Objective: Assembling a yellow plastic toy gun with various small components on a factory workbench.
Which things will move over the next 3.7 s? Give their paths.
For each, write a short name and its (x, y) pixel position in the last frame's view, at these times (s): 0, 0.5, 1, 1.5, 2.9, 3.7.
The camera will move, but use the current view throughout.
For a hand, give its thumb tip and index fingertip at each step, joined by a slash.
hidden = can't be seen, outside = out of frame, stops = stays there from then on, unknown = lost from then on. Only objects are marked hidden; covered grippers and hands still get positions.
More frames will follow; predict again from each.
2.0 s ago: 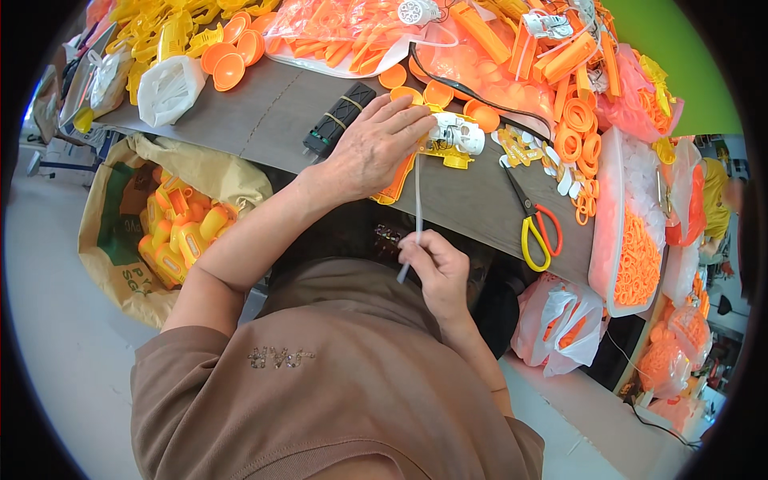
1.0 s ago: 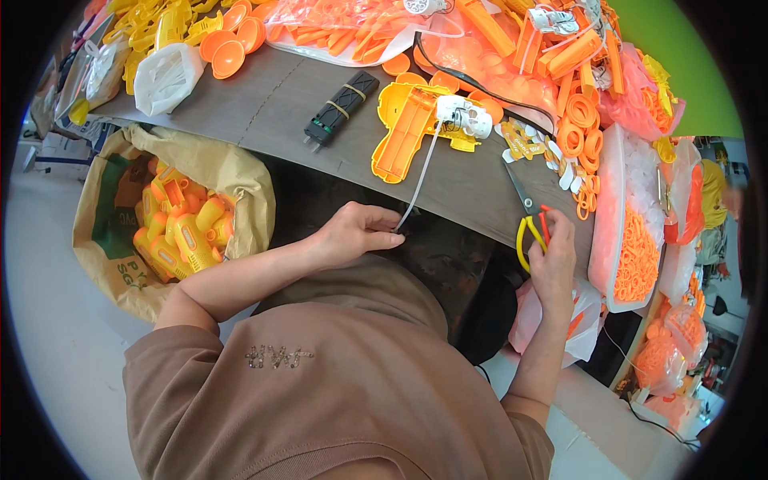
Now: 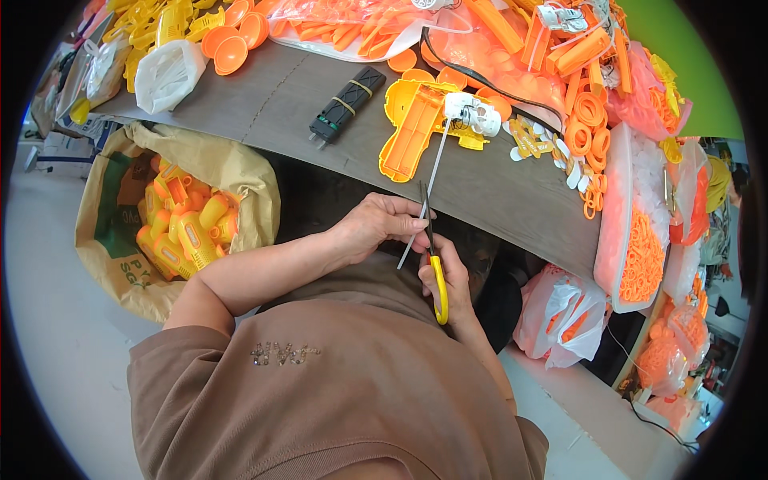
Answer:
scissors with red and yellow handles: (434, 258) (435, 259) (434, 262) (528, 221) (559, 206) (559, 206)
thin clear plastic tube: (430, 188) (430, 188) (430, 186) (433, 164) (462, 193) (479, 181)
left hand: (421, 222)/(431, 220) (421, 220)/(432, 218) (422, 222)/(430, 220) (330, 178)/(333, 173) (451, 203)/(460, 194) (464, 186)/(466, 174)
right hand: (420, 268)/(423, 238) (417, 271)/(424, 244) (409, 273)/(423, 246) (534, 242)/(538, 212) (469, 203)/(474, 199) (638, 160)/(645, 151)

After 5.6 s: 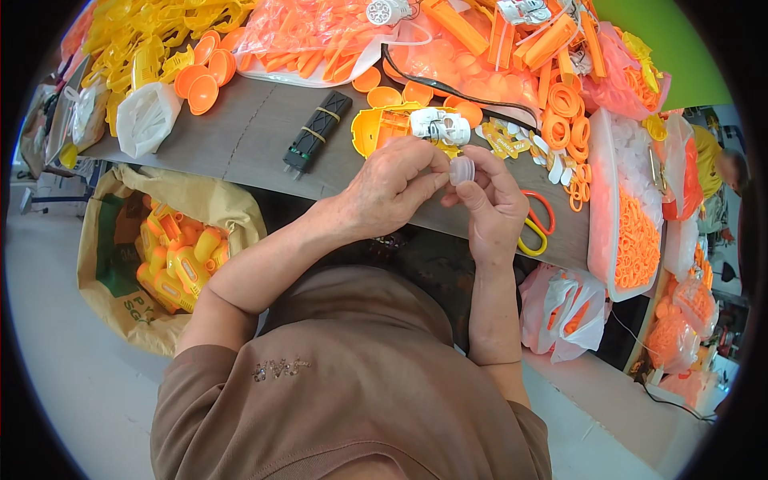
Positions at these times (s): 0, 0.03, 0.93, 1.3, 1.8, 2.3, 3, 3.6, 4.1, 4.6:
yellow toy gun half with motor and orange grip: (402, 127) (402, 127) (402, 127) (402, 127) (401, 140) (400, 139) (396, 145) (385, 154) (382, 155) (390, 158)
translucent round plastic cap: (462, 170) (461, 171) (448, 186) (444, 201) (441, 158) (442, 153) (443, 154) (439, 164) hidden hidden
thin clear plastic tube: hidden hidden (424, 182) (443, 183) (464, 183) (459, 179) (450, 184) (445, 189) (443, 191) (448, 199)
left hand: (440, 180)/(438, 173) (439, 179)/(438, 173) (437, 200)/(451, 170) (436, 213)/(453, 188) (434, 163)/(445, 146) (435, 173)/(451, 142) (437, 159)/(454, 147) (434, 168)/(446, 156) (438, 170)/(447, 157) (410, 184)/(430, 174)
right hand: (462, 181)/(466, 149) (460, 182)/(465, 150) (441, 202)/(465, 180) (446, 202)/(442, 196) (490, 204)/(483, 203) (452, 157)/(444, 162) (465, 163)/(461, 149) (455, 184)/(444, 164) (455, 188)/(443, 164) (454, 184)/(449, 167)

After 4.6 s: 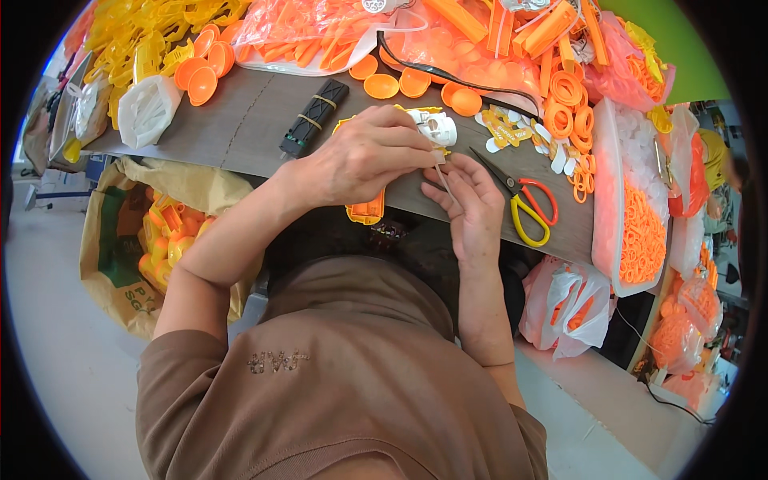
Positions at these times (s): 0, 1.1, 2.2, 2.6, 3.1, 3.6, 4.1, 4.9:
yellow toy gun half with motor and orange grip: (386, 144) (390, 139) (392, 134) (395, 134) (397, 134) (398, 134) (397, 136) (397, 128)
left hand: (407, 171)/(427, 159) (395, 176)/(400, 114) (394, 172)/(401, 112) (393, 180)/(394, 116) unknown
right hand: (453, 172)/(449, 155) (430, 128)/(432, 119) (429, 134)/(432, 129) (459, 146)/(460, 133) (629, 208)/(630, 205) (629, 211)/(633, 204) (644, 208)/(648, 203) (418, 187)/(428, 172)

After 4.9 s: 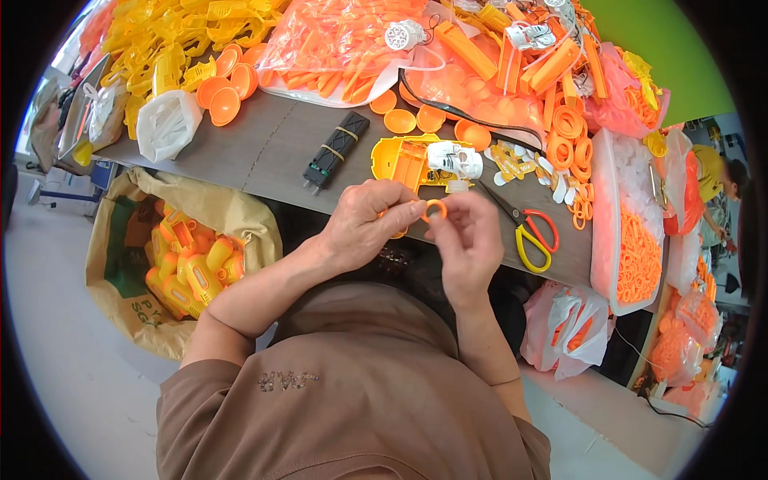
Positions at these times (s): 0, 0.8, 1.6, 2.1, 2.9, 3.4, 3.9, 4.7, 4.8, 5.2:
black battery pack with rubber bands: (336, 150) (336, 150) (336, 150) (342, 143) (383, 75) (410, 96) (414, 102) (400, 104) (398, 103) (392, 103)
orange ring trigger: (433, 211) (433, 188) stops
left hand: (420, 213)/(415, 212) (407, 199)/(419, 156) (414, 197)/(427, 178) (342, 169)/(331, 118) (382, 84)/(403, 84) (427, 126)/(421, 99) (425, 138)/(420, 106) (415, 139)/(411, 108) (414, 138)/(409, 109) (405, 137)/(402, 104)
right hand: (435, 219)/(444, 205) (429, 203)/(435, 196) (432, 204)/(440, 202) (410, 236)/(422, 199) (397, 241)/(404, 205) (397, 242)/(403, 206) (395, 245)/(401, 208) (390, 243)/(398, 208) (388, 244)/(397, 207) (382, 239)/(394, 206)

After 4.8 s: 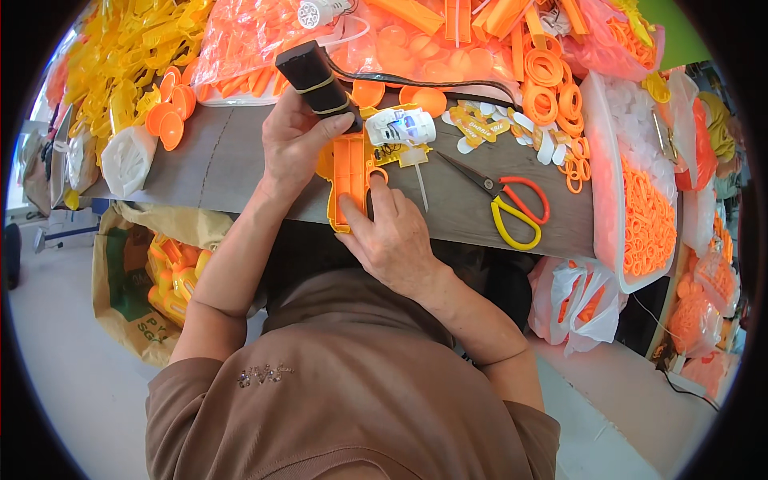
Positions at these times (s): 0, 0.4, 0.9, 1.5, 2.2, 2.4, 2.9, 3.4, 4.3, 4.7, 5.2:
yellow toy gun half with motor and orange grip: (358, 151) (355, 151) (335, 148) (351, 148) (337, 151) (336, 148) (333, 144) (257, 151) stops
yellow toy gun cover shell: hidden hidden hidden hidden hidden hidden hidden hidden outside (304, 99) (352, 164)
black battery pack with rubber bands: (319, 86) (313, 88) (275, 86) (251, 168) (246, 148) stops
left hand: (347, 120)/(337, 89) (339, 121)/(329, 86) (289, 109)/(291, 86) (250, 174)/(252, 150) (351, 213)/(325, 127) (353, 210)/(329, 123) (351, 208)/(328, 123) (207, 61)/(191, 42) (171, 2)/outside (301, 248)/(283, 205) (334, 203)/(325, 133)
right hand: (348, 236)/(346, 197) (340, 233)/(343, 197) (334, 226)/(333, 196) (375, 225)/(386, 188) (424, 98)/(427, 85) (448, 112)/(449, 101) (449, 122)/(453, 110) (441, 113)/(440, 97) (410, 145)/(407, 129) (415, 108)/(386, 88) (425, 183)/(419, 168)

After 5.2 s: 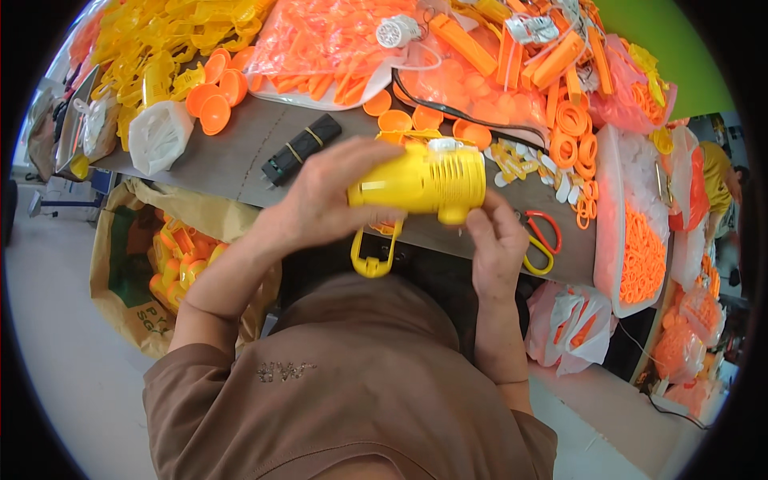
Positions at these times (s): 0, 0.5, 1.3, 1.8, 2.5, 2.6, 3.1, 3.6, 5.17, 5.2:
yellow toy gun half with motor and orange grip: (408, 151) (407, 185) (402, 187) (406, 221) (411, 198) (416, 193) (438, 190) (464, 148) (362, 215) (367, 221)
yellow toy gun cover shell: (414, 184) (433, 159) (426, 164) (431, 187) (415, 229) (417, 226) (436, 223) (456, 179) (349, 228) (354, 231)
orange ring trigger: (423, 193) (423, 193) (422, 195) (428, 226) hidden hidden hidden hidden (390, 241) (391, 244)
thin clear plastic tube: (459, 214) (459, 214) (450, 220) (458, 238) hidden hidden hidden hidden (420, 219) (420, 219)
left hand: (396, 216)/(398, 151) (416, 180)/(423, 130) (408, 185)/(420, 134) (408, 225)/(417, 150) (384, 266)/(395, 197) (384, 260)/(398, 192) (397, 246)/(417, 163) (394, 97)/(415, 112) (364, 253)/(362, 174) (368, 260)/(366, 181)
right hand: (473, 209)/(466, 195) (491, 194)/(486, 186) (455, 183)/(467, 160) (465, 217)/(498, 162) (449, 260)/(495, 172) (446, 276)/(495, 161) (429, 252)/(481, 175) (479, 190)/(518, 141) (400, 238)/(428, 174) (386, 247)/(412, 181)

